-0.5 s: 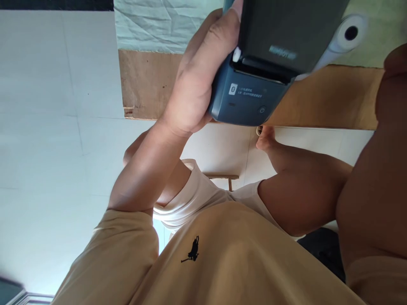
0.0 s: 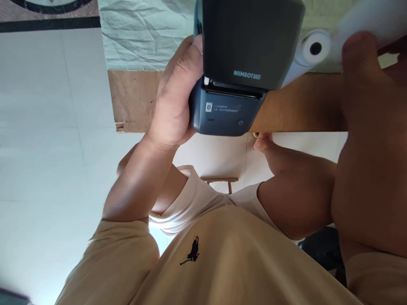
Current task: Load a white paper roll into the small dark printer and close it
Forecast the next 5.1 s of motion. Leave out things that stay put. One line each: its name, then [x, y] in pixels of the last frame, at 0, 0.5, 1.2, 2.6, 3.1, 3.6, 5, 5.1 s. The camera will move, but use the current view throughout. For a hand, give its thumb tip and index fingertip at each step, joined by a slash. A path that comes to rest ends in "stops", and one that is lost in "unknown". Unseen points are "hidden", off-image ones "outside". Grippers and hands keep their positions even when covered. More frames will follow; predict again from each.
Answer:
small dark printer: [242, 66] [241, 65] [241, 64] [241, 63] [226, 68] [228, 72] [245, 68] [242, 65]
white paper roll with narrow core: [308, 55] [308, 55] [296, 81] [365, 85] [302, 62] [257, 46] [247, 84] [242, 106]
left hand: [193, 33]/[224, 64] [196, 13]/[221, 58] outside/[215, 65] [199, 5]/[213, 71] [206, 6]/[217, 58] [196, 12]/[221, 69] [235, 106]/[242, 2] [237, 102]/[243, 3]

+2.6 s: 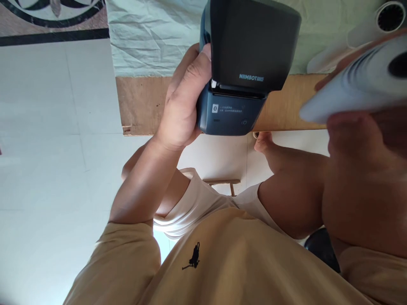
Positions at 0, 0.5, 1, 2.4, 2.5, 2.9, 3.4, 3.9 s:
small dark printer: [245, 68] [231, 73] [233, 76] [248, 72] [246, 70] [243, 71] [242, 73] [244, 76]
white paper roll with narrow core: [359, 85] [301, 66] [259, 53] [251, 86] [247, 107] [242, 112] [237, 112] [237, 117]
left hand: [207, 19]/[219, 76] [214, 20]/[223, 64] [205, 25]/[226, 74] [240, 107]/[245, 15] [243, 103]/[246, 17] [244, 70]/[255, 6] [213, 86]/[229, 45] [215, 93]/[235, 50]

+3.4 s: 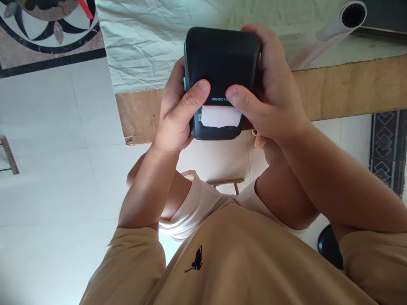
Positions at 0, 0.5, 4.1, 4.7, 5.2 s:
white paper roll with narrow core: [221, 116] [222, 120] [336, 32] [275, 60] [273, 60]
left hand: [194, 97]/[207, 59] [198, 102]/[213, 63] [174, 58]/[199, 36] [188, 67]/[206, 43] [192, 74]/[208, 44]
right hand: [228, 97]/[237, 32] [233, 98]/[243, 35] [301, 44]/[311, 36] [260, 88]/[271, 43] [307, 70]/outside

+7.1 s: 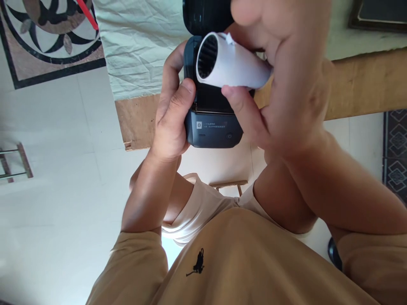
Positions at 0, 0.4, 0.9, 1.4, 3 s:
small dark printer: [215, 95] [214, 94] [221, 88] [220, 89] [217, 93]
white paper roll with wide core: [232, 62] [225, 92] [222, 98] [226, 121] [216, 116]
left hand: [196, 76]/[209, 49] [194, 80]/[207, 53] [218, 120]/[205, 45] [213, 118]/[197, 49] [199, 83]/[213, 60]
right hand: [220, 81]/[208, 38] [236, 100]/[226, 101] [271, 77]/[262, 46] [256, 82]/[275, 128] [233, 159]/[256, 170]

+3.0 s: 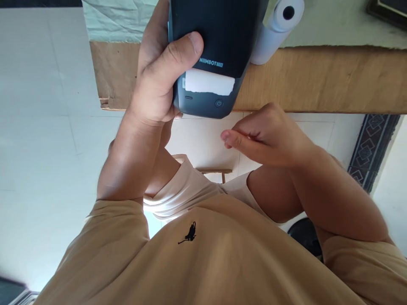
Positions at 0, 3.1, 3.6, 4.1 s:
small dark printer: [213, 51] [211, 33] [213, 24] [208, 10]
smartphone in a clear case: [389, 12] hidden outside outside
left hand: [192, 24]/[214, 4] [179, 47]/outside [184, 44]/outside outside

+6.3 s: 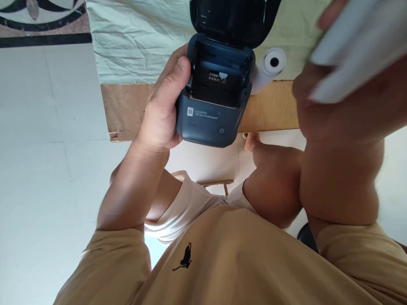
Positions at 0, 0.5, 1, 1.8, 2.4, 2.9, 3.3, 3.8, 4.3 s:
white paper roll with narrow core: [268, 69] [268, 69] [268, 69] [271, 73] [266, 79] [269, 84] [263, 85] [268, 83] [248, 82]
white paper roll with wide core: [291, 52] [322, 38] [306, 29] stops

